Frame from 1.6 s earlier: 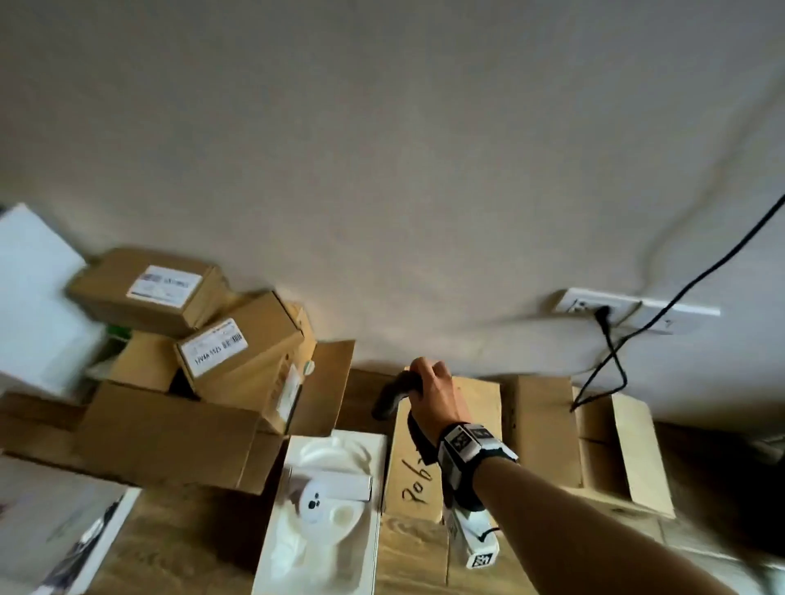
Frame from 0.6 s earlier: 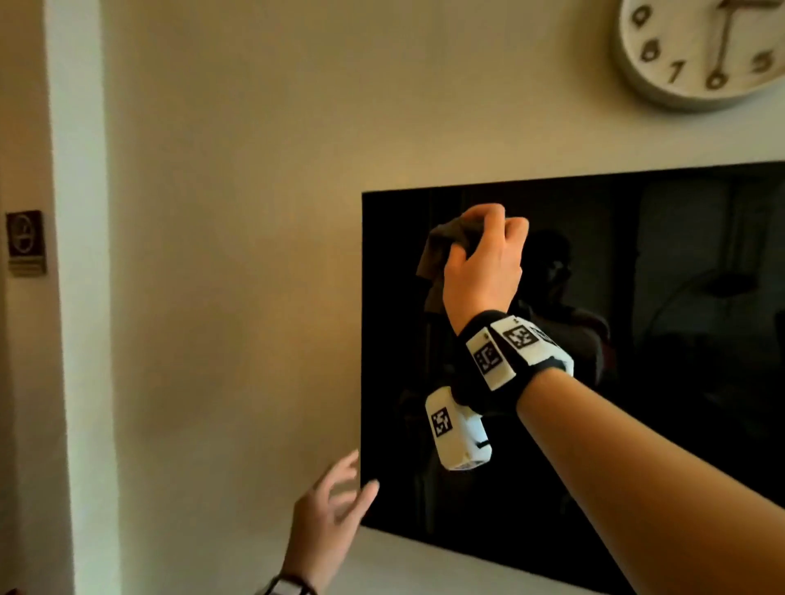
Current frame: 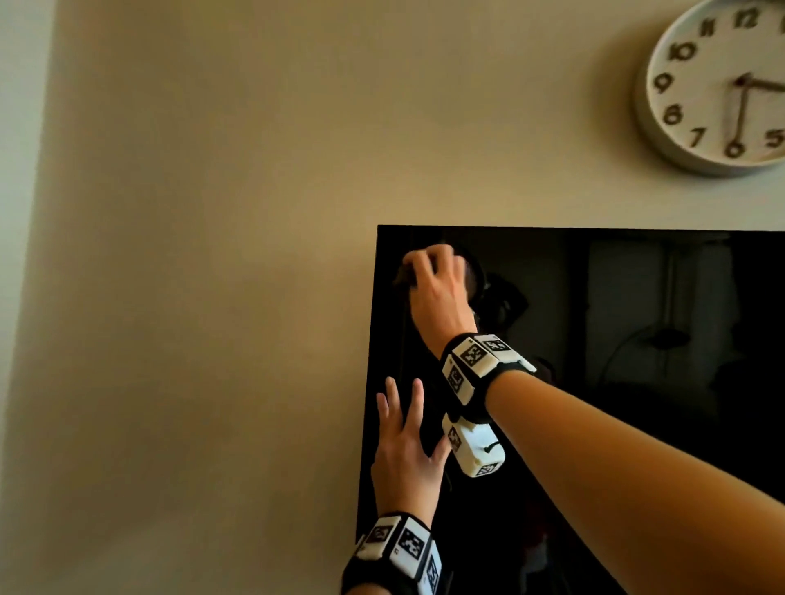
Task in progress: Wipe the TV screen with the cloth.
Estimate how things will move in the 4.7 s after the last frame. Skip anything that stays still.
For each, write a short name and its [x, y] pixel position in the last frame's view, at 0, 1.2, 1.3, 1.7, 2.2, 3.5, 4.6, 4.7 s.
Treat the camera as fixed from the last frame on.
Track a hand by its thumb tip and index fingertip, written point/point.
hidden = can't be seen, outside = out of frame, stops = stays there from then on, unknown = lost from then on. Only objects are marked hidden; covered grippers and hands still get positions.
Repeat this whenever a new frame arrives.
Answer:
dark gray cloth: [437, 270] [469, 248] [455, 271] [524, 253] [589, 251] [620, 281] outside [761, 286]
left hand: [456, 425]/[420, 374] [453, 437]/[418, 395] [453, 435]/[419, 393] [463, 432]/[423, 383] [537, 365]/[490, 317] [538, 364]/[490, 319] [707, 394]/[620, 322] [704, 394]/[618, 324]
right hand: [423, 288]/[409, 265] [430, 266]/[433, 253] [441, 273]/[442, 259] [489, 262]/[493, 250] [544, 255]/[547, 246] [594, 279]/[595, 270] [761, 265]/[764, 253] [736, 282]/[737, 269]

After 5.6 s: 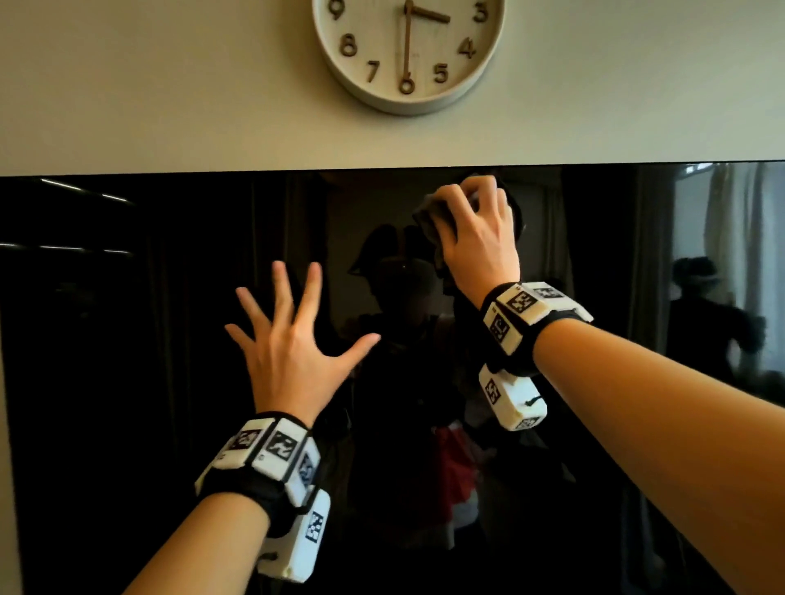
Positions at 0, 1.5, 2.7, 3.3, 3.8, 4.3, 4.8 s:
dark gray cloth: [466, 212] [599, 211] [710, 218] [766, 214] outside [756, 311] [733, 304]
left hand: [386, 334]/[323, 267] [505, 322]/[433, 259] [600, 350]/[543, 263] [706, 356]/[652, 273] [703, 360]/[653, 275] [705, 368]/[650, 283] [655, 410]/[601, 319]
right hand: [453, 201]/[457, 194] [567, 215]/[567, 204] [679, 222]/[677, 210] [740, 210]/[736, 200] [763, 252]/[763, 241] [734, 306]/[732, 294] [695, 305]/[697, 293]

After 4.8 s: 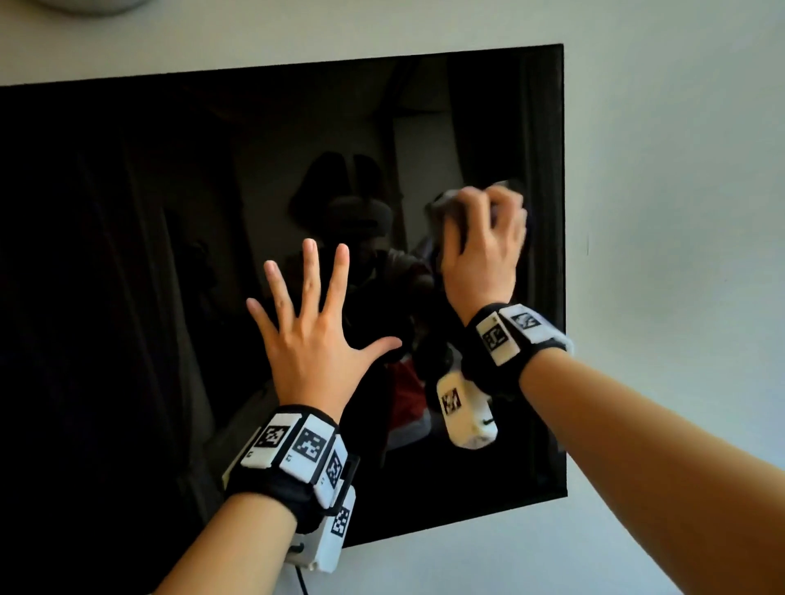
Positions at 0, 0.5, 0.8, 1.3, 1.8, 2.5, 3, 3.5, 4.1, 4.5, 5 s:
dark gray cloth: [472, 220] [449, 216] [433, 224] [348, 250] [344, 242] [279, 228] [195, 272] [153, 235] [45, 269] [38, 257] outside
left hand: [402, 341]/[339, 252] [381, 346]/[331, 256] [334, 367]/[273, 269] [302, 375]/[237, 285] [275, 384]/[189, 284] [201, 388]/[100, 300] [197, 389]/[103, 301] [95, 423]/outside [86, 426]/outside [18, 445]/outside outside
right hand: [438, 224]/[441, 211] [432, 206]/[438, 194] [410, 213]/[417, 199] [324, 247]/[325, 232] [317, 237]/[321, 222] [259, 214]/[266, 198] [179, 263]/[179, 245] [131, 226]/[136, 212] [25, 271]/[30, 264] [15, 259]/[20, 254] outside

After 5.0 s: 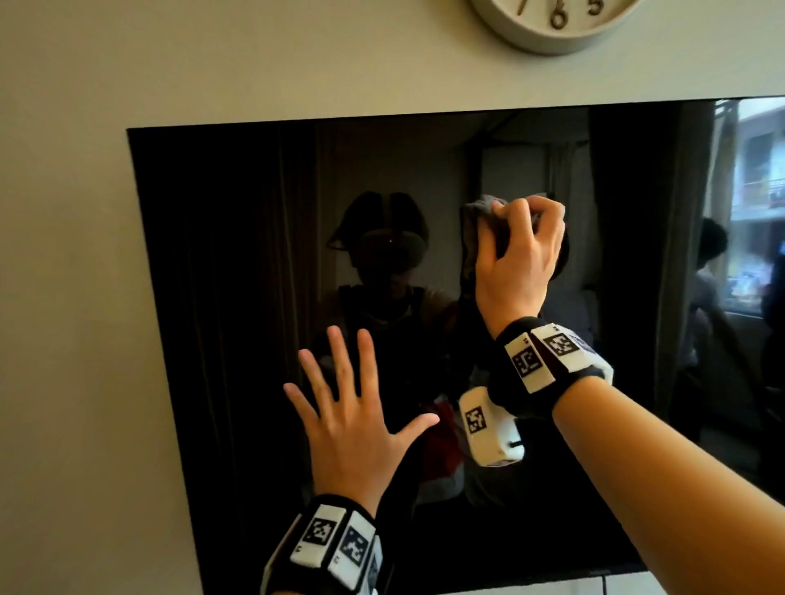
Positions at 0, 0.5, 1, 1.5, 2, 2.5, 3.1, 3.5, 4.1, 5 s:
dark gray cloth: [509, 233] [415, 287] [384, 258] [293, 306] [273, 297] [238, 368] [254, 358] [294, 378] [319, 393] [369, 374]
left hand: [440, 411]/[359, 340] [431, 420]/[358, 341] [363, 450]/[300, 374] [360, 458]/[297, 377] [343, 539]/[276, 449] [339, 535]/[276, 450] [372, 573]/[291, 483] [390, 527]/[301, 475] [389, 526]/[296, 477] [392, 530]/[294, 481]
right hand: [468, 235]/[476, 232] [387, 290]/[394, 282] [357, 254]/[366, 248] [266, 311]/[271, 300] [239, 304]/[249, 295] [205, 385]/[203, 374] [227, 371]/[225, 359] [273, 393]/[264, 386] [291, 414]/[286, 403] [340, 388]/[342, 378]

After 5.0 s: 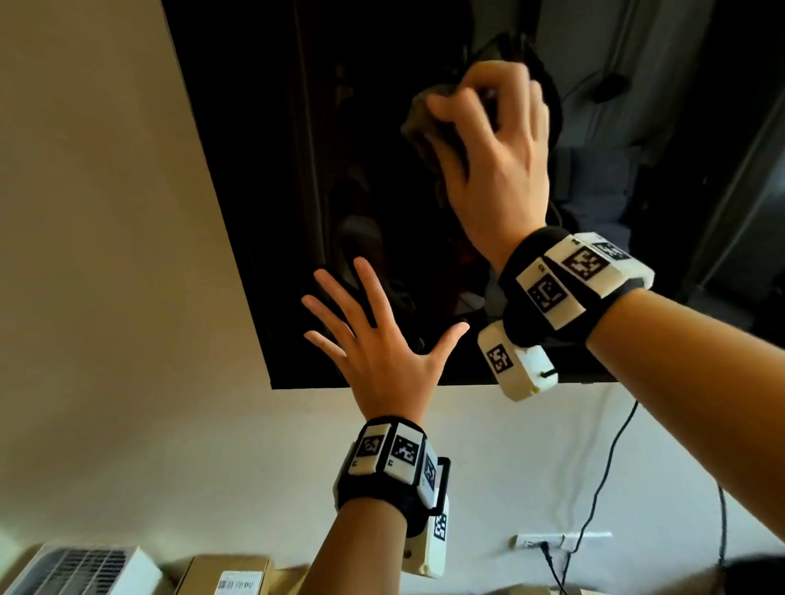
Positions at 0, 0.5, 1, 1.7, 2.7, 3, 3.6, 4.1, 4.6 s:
dark gray cloth: [476, 117] [506, 184] [627, 152] [712, 170] outside outside outside outside outside
left hand: [468, 321]/[359, 266] [576, 330]/[456, 269] [572, 317]/[452, 270] [652, 321]/[549, 252] [746, 307]/[659, 235] outside/[715, 231] outside/[713, 235] outside outside
right hand: [431, 137]/[433, 125] [476, 194]/[471, 180] [578, 176]/[581, 165] [677, 167]/[680, 155] outside outside outside outside outside

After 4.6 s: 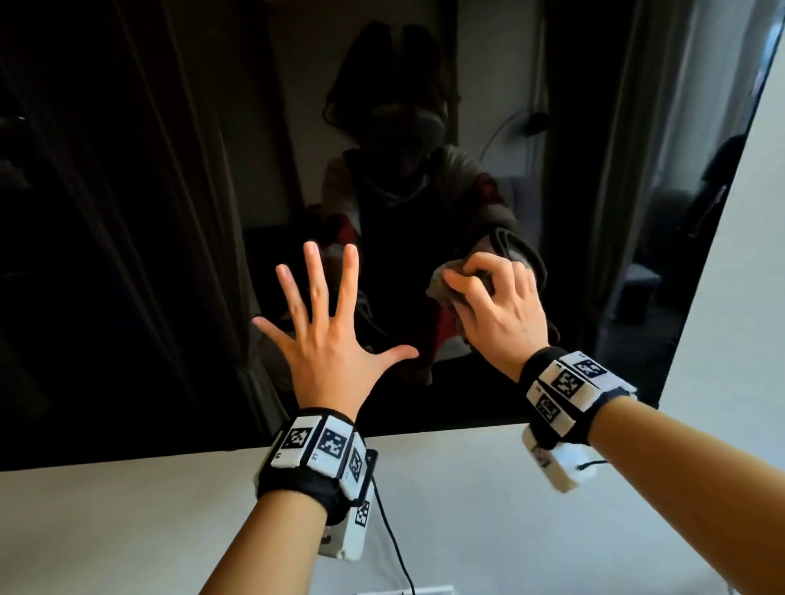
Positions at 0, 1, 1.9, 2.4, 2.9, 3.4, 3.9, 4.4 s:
dark gray cloth: [481, 276] [592, 305] [647, 326] [656, 346] [629, 364] [568, 370] [579, 364] [469, 369]
left hand: [423, 352]/[347, 253] [477, 367]/[417, 265] [531, 405]/[523, 307] [535, 407]/[516, 323] [473, 401]/[433, 354] [474, 398]/[452, 351] [466, 406]/[450, 355] [384, 414]/[362, 363]
right hand: [465, 273]/[467, 258] [554, 312]/[568, 298] [625, 326]/[640, 310] [655, 347]/[668, 336] [641, 361]/[654, 360] [579, 365]/[591, 359] [585, 360]/[598, 356] [465, 369]/[479, 357]

